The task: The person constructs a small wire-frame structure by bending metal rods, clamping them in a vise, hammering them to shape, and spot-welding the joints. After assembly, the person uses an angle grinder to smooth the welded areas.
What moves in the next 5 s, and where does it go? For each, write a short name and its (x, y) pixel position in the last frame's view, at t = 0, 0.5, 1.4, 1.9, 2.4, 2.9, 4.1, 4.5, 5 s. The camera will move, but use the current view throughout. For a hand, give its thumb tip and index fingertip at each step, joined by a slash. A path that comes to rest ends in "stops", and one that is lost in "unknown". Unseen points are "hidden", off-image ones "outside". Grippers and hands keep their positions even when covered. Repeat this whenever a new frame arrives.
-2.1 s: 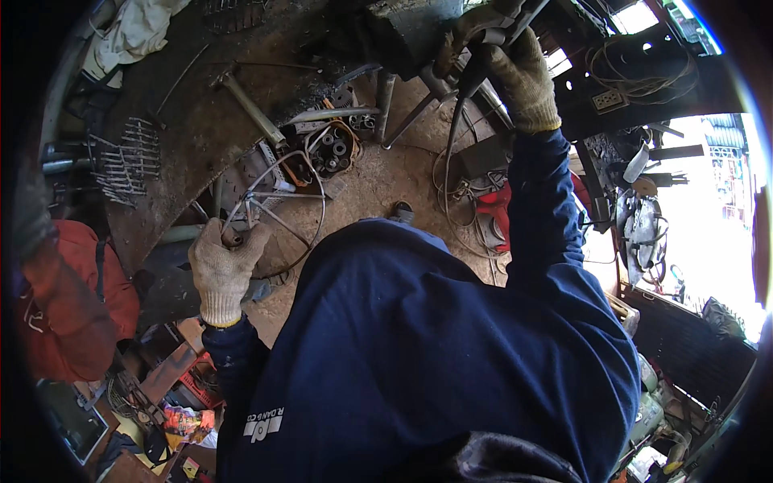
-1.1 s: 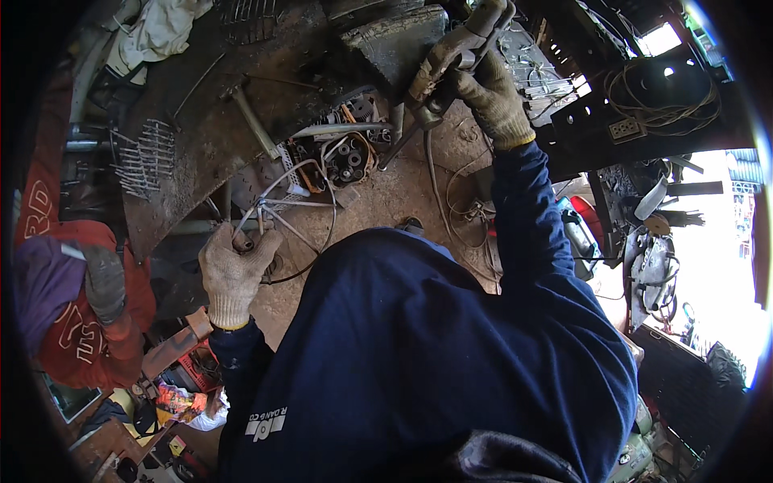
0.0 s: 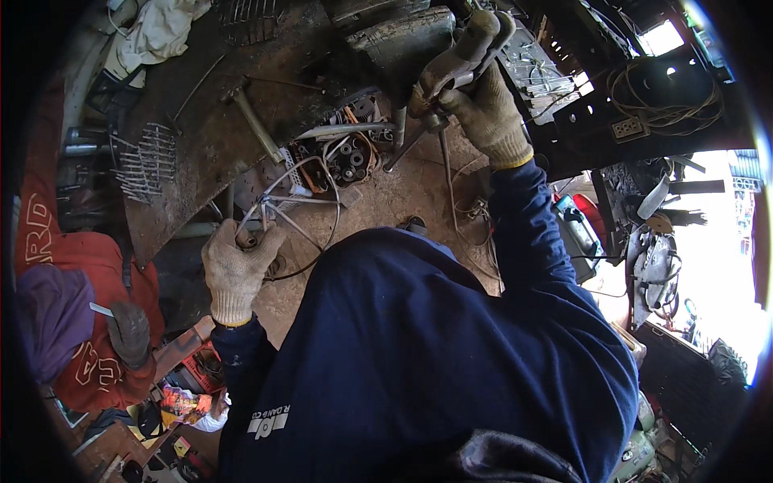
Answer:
dome-shaped wire frame: (287, 215) (288, 214) (281, 207) (272, 209) (275, 210) (279, 211) (280, 216) (238, 207) (180, 161)
metal vise with long handle: (454, 66) (437, 58) (430, 67) stops
left hand: (276, 232)/(243, 250) (279, 228)/(243, 248) (274, 228)/(235, 248) (274, 234)/(228, 251) (271, 240)/(232, 240) (276, 238)/(228, 207) (268, 257)/(229, 245) (225, 243)/(187, 235) (176, 182)/(152, 169)
right hand: (435, 97)/(451, 54) (426, 97)/(472, 25) (520, 106)/(549, 83) (292, 227)/(285, 132) (299, 238)/(286, 181) (297, 232)/(291, 175) (301, 242)/(301, 188) (252, 226)/(270, 174) (177, 165)/(196, 119)

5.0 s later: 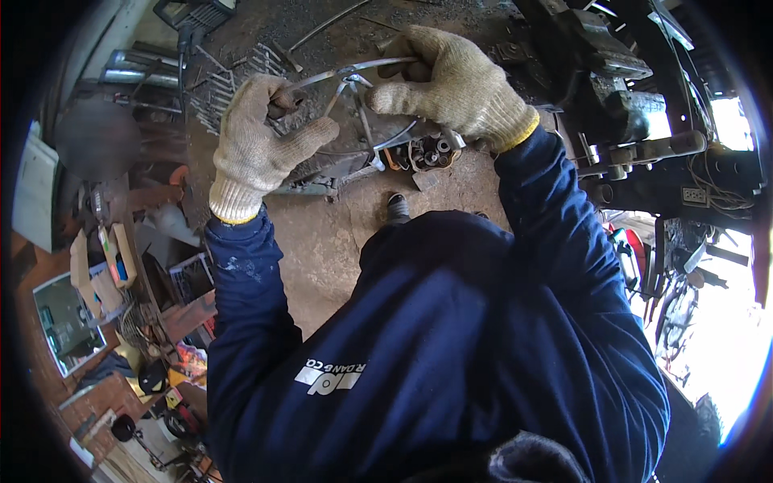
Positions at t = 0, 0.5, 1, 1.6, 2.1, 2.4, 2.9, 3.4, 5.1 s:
dome-shaped wire frame: (355, 103) (345, 90) (343, 91) (344, 88) (343, 88) (344, 86) (353, 70) (353, 67) (371, 83)
left hand: (336, 129)/(293, 99) (328, 104)/(300, 78) (318, 109)/(280, 104) (320, 109)/(283, 102) (325, 112)/(293, 102) (321, 115)/(294, 103) (339, 105)/(293, 93) (349, 110)/(311, 105) (350, 107)/(325, 97)
right hand: (367, 108)/(387, 59) (354, 86)/(375, 51) (355, 94)/(379, 60) (356, 88)/(384, 68) (353, 93)/(386, 76) (352, 97)/(381, 72) (379, 96)/(401, 58) (395, 104)/(408, 69) (389, 96)/(417, 65)

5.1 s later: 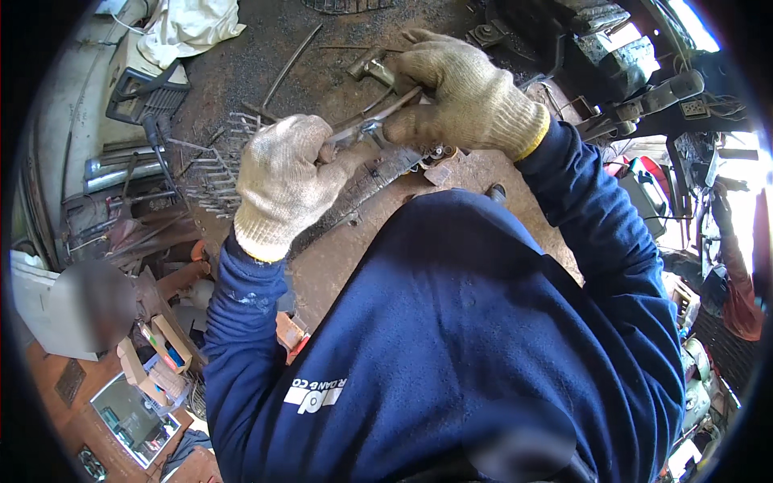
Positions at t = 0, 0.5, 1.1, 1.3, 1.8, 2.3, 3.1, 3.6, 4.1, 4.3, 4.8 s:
dome-shaped wire frame: (368, 123) (361, 124) (363, 118) (363, 115) (354, 87) (339, 91) (303, 137) (344, 139) (364, 130) (370, 138) (376, 144)
left hand: (356, 155)/(328, 155) (355, 146)/(312, 156) (363, 141)/(310, 150) (362, 145)/(306, 153) (390, 157)/(262, 101) (369, 150)/(295, 101) (215, 120)/(277, 91) (237, 126)/(296, 105) (220, 127)/(281, 103) (264, 121)/(312, 109) (272, 128)/(320, 122)
right hand: (391, 130)/(406, 87) (386, 129)/(398, 83) (390, 125)/(401, 73) (399, 129)/(394, 65) (403, 87)/(423, 43) (395, 76)/(378, 76) (402, 82)/(409, 60) (426, 93)/(390, 98) (447, 87)/(424, 85) (449, 92)/(428, 88) (453, 85)/(426, 82)

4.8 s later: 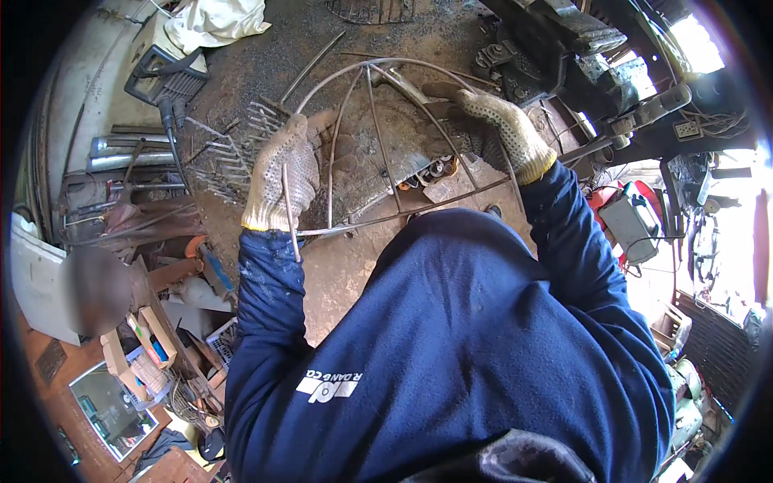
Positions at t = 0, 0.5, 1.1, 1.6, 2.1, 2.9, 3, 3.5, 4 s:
dome-shaped wire frame: (389, 145) (388, 150) (380, 139) (369, 122) (371, 121) (374, 128) (376, 127) (384, 127) (382, 133)
left hand: (294, 117)/(338, 120) (273, 110)/(344, 123) (272, 119)/(326, 117) (254, 114)/(311, 94) (266, 115)/(310, 93) (269, 113)/(319, 105) (270, 111)/(320, 104) (278, 115)/(330, 103) (277, 124)/(329, 108)
right hand: (464, 95)/(439, 93) (465, 94)/(431, 101) (462, 90)/(424, 90) (464, 56)/(423, 65) (455, 55)/(424, 69) (446, 58)/(420, 77) (452, 54)/(425, 72) (466, 55)/(434, 81) (470, 58)/(424, 83)

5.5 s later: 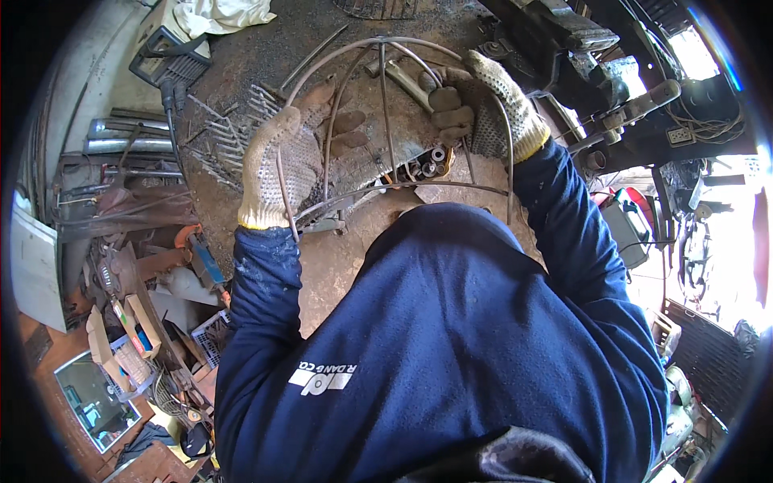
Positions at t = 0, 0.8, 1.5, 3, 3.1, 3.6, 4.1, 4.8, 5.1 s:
dome-shaped wire frame: (389, 123) (394, 122) (394, 113) (373, 105) (374, 105) (345, 119) (354, 124) (345, 117) (349, 116)
left hand: (278, 114)/(317, 99) (294, 94)/(338, 96) (298, 114)/(341, 77) (417, 148)/(383, 101) (414, 157)/(392, 106) (352, 142)/(363, 120) (378, 138)/(386, 85) (373, 146)/(385, 117) (375, 145)/(378, 116)
right hand: (469, 51)/(437, 82) (461, 45)/(433, 84) (469, 69)/(437, 78) (414, 132)/(417, 119) (421, 129)/(420, 116) (388, 141)/(387, 133) (389, 152)/(395, 157) (382, 177)/(382, 158) (384, 178)/(384, 159)

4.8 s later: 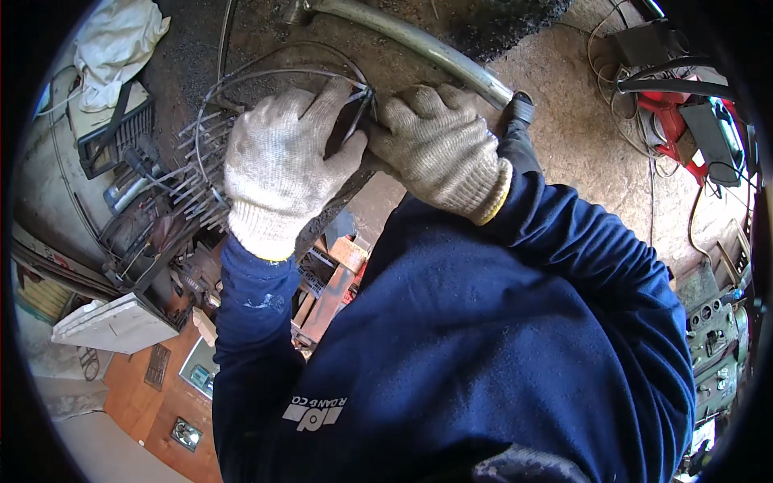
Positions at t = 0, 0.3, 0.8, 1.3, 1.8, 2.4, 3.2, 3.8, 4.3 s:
dome-shaped wire frame: (292, 115) (294, 111) (294, 118) (284, 119) (173, 183) (272, 200) (282, 204) (223, 230) (272, 191)
left hand: (348, 134)/(345, 85) (350, 133)/(334, 90) (357, 129)/(333, 95) (342, 154)/(316, 117) (387, 271)/(191, 225) (286, 255)/(188, 181) (272, 248)/(220, 223) (259, 256)/(206, 268) (285, 226)/(239, 231)
right hand: (384, 158)/(373, 133) (387, 160)/(377, 134) (384, 164)/(380, 136) (382, 188)/(389, 125) (261, 249)/(324, 124) (319, 259)/(311, 105) (329, 219)/(303, 95) (261, 262)/(225, 130) (302, 209)/(303, 108)

